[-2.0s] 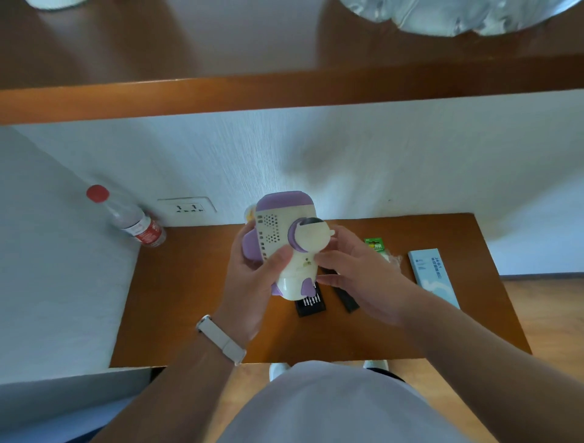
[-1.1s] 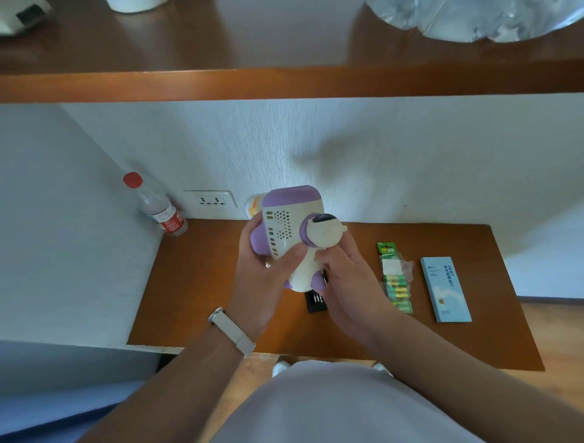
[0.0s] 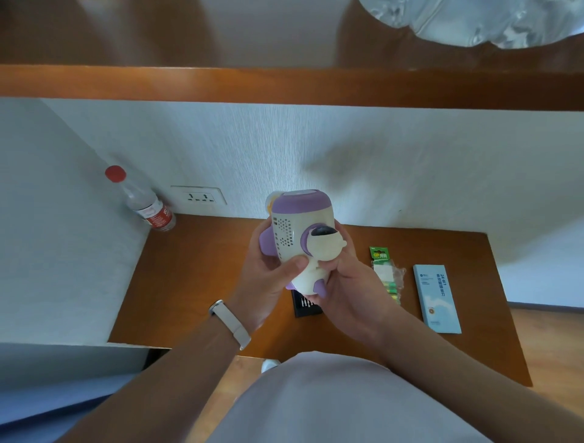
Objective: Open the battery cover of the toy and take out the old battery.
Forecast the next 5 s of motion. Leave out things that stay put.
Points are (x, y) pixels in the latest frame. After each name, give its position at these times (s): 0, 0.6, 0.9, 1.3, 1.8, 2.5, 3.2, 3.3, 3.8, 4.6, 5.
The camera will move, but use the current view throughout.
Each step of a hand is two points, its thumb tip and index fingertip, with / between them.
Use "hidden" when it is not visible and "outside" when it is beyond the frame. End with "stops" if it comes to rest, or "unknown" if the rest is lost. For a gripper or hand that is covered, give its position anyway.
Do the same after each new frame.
white and purple toy: (302, 239) (294, 235) (294, 236) (285, 227) (281, 219) (278, 230) (265, 225) (260, 227) (207, 243) (198, 248) (230, 234)
small white battery cover: (318, 283) (314, 271) (313, 270) (305, 254) (308, 246) (306, 249) (303, 246) (298, 251) (274, 269) (268, 273) (263, 270)
bunch of green and gold batteries: hidden hidden hidden hidden hidden hidden (286, 247) (281, 250) (224, 263) (211, 269) (237, 257)
left hand: (307, 258)/(290, 224) (304, 250)/(279, 218) (301, 248)/(276, 219) (292, 233)/(267, 213) (288, 225)/(260, 204) (287, 233)/(264, 218) (268, 228)/(251, 214) (261, 231)/(247, 218) (202, 244)/(200, 233) (191, 249)/(195, 241) (226, 232)/(232, 224)
right hand: (308, 261)/(308, 219) (307, 244)/(302, 211) (307, 250)/(294, 218) (303, 254)/(305, 222) (300, 258)/(303, 225) (292, 257)/(303, 235) (302, 246)/(302, 234) (301, 247)/(295, 238) (280, 260)/(275, 263) (270, 266)/(274, 273) (289, 246)/(281, 250)

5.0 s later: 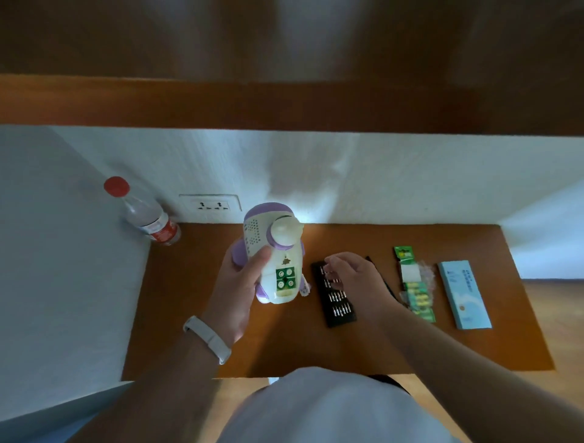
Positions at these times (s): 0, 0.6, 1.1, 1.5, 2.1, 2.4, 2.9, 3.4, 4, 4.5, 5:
white and purple toy: (274, 253) (414, 250) (485, 252) (529, 245) (502, 228) (512, 225) (497, 215) (420, 230) (291, 274) (264, 285) (259, 287)
bunch of green and gold batteries: (286, 279) (436, 294) (512, 298) (506, 295) (499, 291) (486, 282) (474, 273) (464, 286) (404, 308) (382, 326) (367, 329)
left hand: (274, 252)/(270, 239) (440, 266)/(424, 227) (536, 275)/(481, 215) outside/(527, 195) (549, 251)/(503, 184) (566, 249)/(505, 179) (550, 241)/(492, 174) (455, 228)/(411, 205) (289, 271)/(291, 262) (260, 286)/(263, 273) (250, 293)/(252, 280)
right hand: (332, 258)/(323, 263) (432, 251)/(397, 261) (500, 256)/(463, 258) (527, 254)/(503, 257) (494, 269)/(480, 268) (483, 257)/(464, 251) (466, 237)/(454, 229) (449, 265)/(442, 268) (390, 295)/(373, 294) (369, 306)/(356, 310) (355, 310)/(339, 312)

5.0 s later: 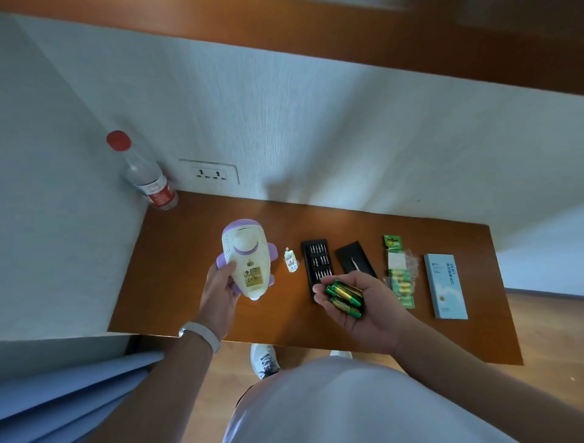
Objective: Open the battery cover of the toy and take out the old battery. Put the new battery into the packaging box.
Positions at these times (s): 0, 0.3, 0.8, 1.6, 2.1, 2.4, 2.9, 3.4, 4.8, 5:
white and purple toy: (246, 258) (243, 258) (235, 251) stops
bunch of green and gold batteries: (345, 299) (350, 302) (381, 313) (543, 346) outside (578, 364) (559, 327) (490, 297) (415, 283) (418, 288)
light blue cardboard box: (445, 287) (445, 287) (445, 287) (445, 287) (440, 286) (443, 282) (513, 288) (451, 288) (377, 300) (381, 306)
left hand: (237, 260)/(241, 250) (232, 268)/(231, 256) (250, 315)/(251, 305) (454, 304)/(444, 278) (467, 288)/(444, 267) (466, 291)/(453, 271) (545, 291)/(531, 268) (482, 288)/(479, 261) (393, 265)/(395, 267) (393, 272)/(393, 276)
right hand: (335, 281)/(320, 282) (339, 283)/(326, 287) (371, 296)/(356, 297) (538, 325)/(520, 319) (581, 349)/(566, 340) (576, 345)/(560, 336) (559, 306)/(543, 301) (485, 269)/(469, 265) (397, 288)/(392, 280) (401, 294)/(394, 287)

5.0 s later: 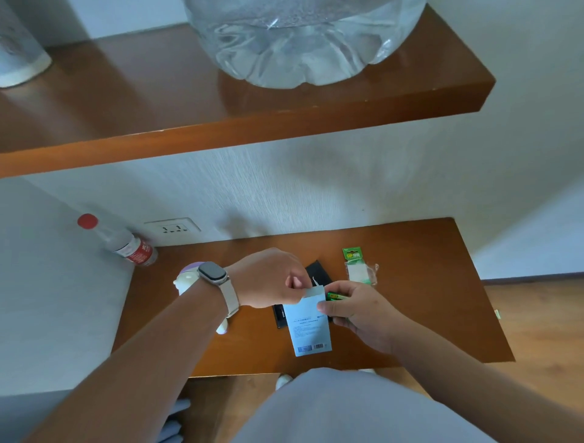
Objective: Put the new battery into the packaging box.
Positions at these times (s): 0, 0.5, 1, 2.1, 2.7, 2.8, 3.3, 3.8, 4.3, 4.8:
bunch of green and gold batteries: (336, 297) (343, 296) (343, 289) (353, 308) (366, 288) (365, 288) (353, 274) (348, 276) stops
left hand: (304, 286)/(311, 290) (313, 289)/(325, 293) (302, 274)/(316, 266) (314, 303)/(304, 276) (314, 296)/(320, 267) (317, 296)/(324, 266) (326, 297)/(335, 272) (330, 298)/(337, 280) (330, 296)/(335, 274) (336, 296)/(342, 273)
right hand: (317, 306)/(316, 300) (322, 305)/(323, 300) (324, 296)/(324, 291) (335, 290)/(326, 289) (350, 265)/(343, 274) (347, 265)/(341, 273) (336, 263)/(342, 268) (332, 269)/(329, 278) (336, 272)/(338, 277) (342, 274)/(343, 272)

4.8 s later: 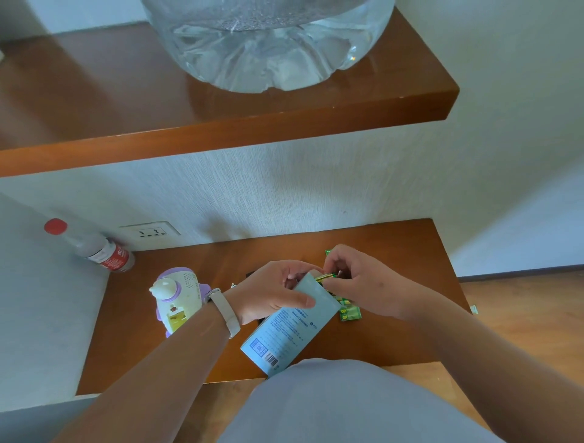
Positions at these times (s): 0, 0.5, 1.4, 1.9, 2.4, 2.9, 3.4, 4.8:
light blue cardboard box: (291, 324) (293, 322) (289, 314) (286, 316) (281, 314) (286, 308) (281, 312) (277, 328)
green and gold battery: hidden hidden (350, 344) (348, 346) (347, 324) (327, 253) hidden hidden
left hand: (315, 300)/(322, 276) (316, 296)/(325, 274) (309, 289)/(314, 266) (302, 290)/(309, 268) (299, 287)/(305, 265) (301, 285)/(310, 260) (296, 287)/(306, 259) (292, 292)/(298, 261)
right hand: (321, 278)/(323, 276) (331, 271)/(316, 266) (326, 274)/(319, 278) (345, 345)/(360, 340) (342, 329)/(350, 329) (331, 251)/(334, 240) (325, 258)/(321, 261) (298, 296)/(295, 272)

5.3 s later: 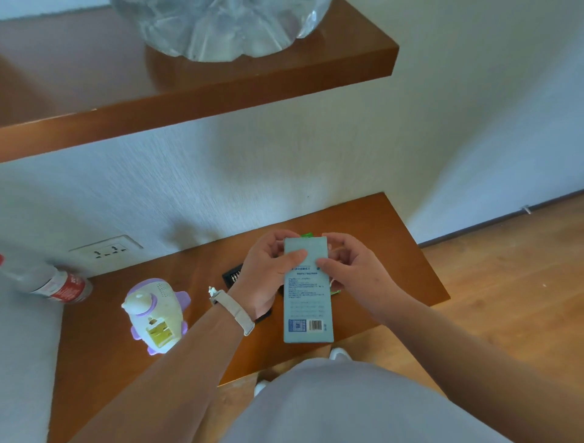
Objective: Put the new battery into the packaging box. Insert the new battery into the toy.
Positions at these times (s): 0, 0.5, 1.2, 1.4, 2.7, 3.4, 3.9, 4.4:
light blue cardboard box: (308, 290) (361, 254) (371, 254) stops
left hand: (303, 253)/(299, 243) (347, 245)/(338, 236) (367, 255)/(356, 244) (365, 256)/(359, 245) (332, 282)/(317, 269) stops
right hand: (316, 259)/(318, 241) (371, 255)/(377, 245) (377, 256)/(378, 247) (377, 257)/(377, 250) (329, 260)/(326, 255) (323, 266)/(319, 259) (330, 262)/(328, 256) (327, 265)/(329, 262)

